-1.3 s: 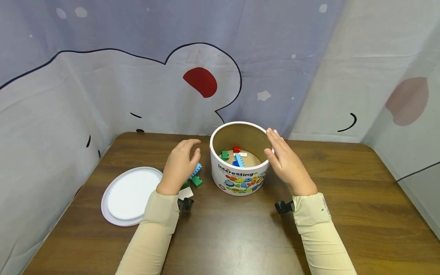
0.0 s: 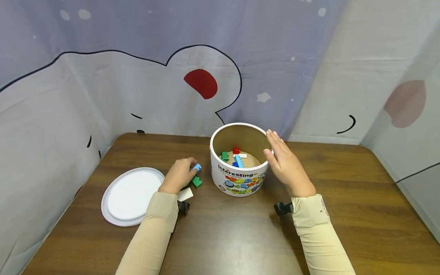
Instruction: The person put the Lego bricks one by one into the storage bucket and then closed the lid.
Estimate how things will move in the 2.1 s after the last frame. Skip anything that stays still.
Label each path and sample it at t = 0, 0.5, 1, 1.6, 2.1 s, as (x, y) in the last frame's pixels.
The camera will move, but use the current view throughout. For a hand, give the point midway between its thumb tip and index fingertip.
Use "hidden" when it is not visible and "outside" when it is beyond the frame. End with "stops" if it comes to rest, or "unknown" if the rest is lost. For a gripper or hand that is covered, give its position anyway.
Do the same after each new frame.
light blue long Lego brick: (197, 168) (199, 167) (201, 161) (201, 149) (214, 140)
left hand: (196, 166) (196, 164) (200, 155) (198, 143) (208, 135)

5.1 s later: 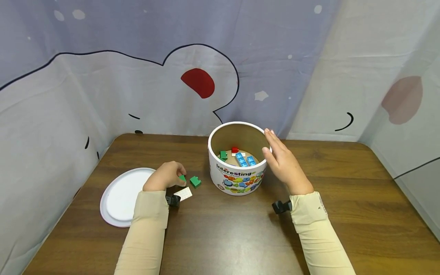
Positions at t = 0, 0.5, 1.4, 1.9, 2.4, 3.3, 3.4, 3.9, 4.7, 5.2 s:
green Lego brick: (183, 180) (186, 167) (203, 143) (217, 144) hidden hidden hidden hidden hidden hidden
green Lego brick: (195, 182) (195, 182) (195, 182) (195, 182) (195, 182) (195, 182) (195, 182) (196, 181) (197, 178) (200, 164)
left hand: (184, 179) (187, 167) (202, 143) (215, 145) (216, 144) (195, 164) (195, 167) (195, 179) (195, 177) (199, 163)

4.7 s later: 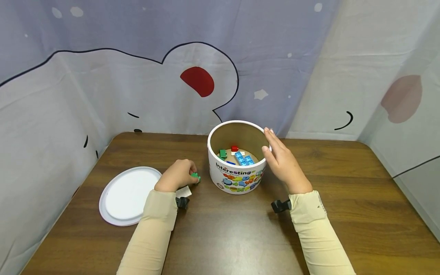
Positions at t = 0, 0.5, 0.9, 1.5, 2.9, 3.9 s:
green Lego brick: (196, 177) (199, 163) (201, 149) (210, 141) hidden hidden
left hand: (194, 176) (199, 162) (200, 148) (208, 140) (204, 150) (187, 193)

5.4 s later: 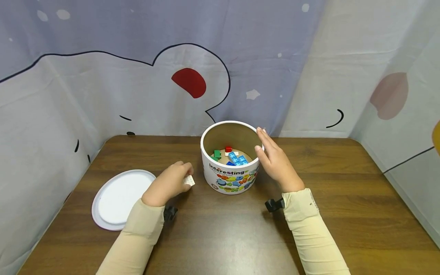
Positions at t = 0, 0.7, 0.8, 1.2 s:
white Lego brick: (189, 181) (198, 161) (201, 157) (214, 144)
left hand: (187, 181) (200, 159) (203, 156) (213, 145)

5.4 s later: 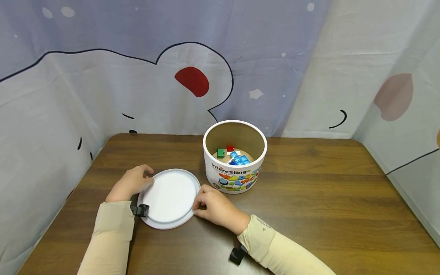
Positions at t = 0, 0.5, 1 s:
white round bucket lid: (169, 199) (171, 195) (179, 178)
right hand: (193, 211) (193, 201) (206, 178)

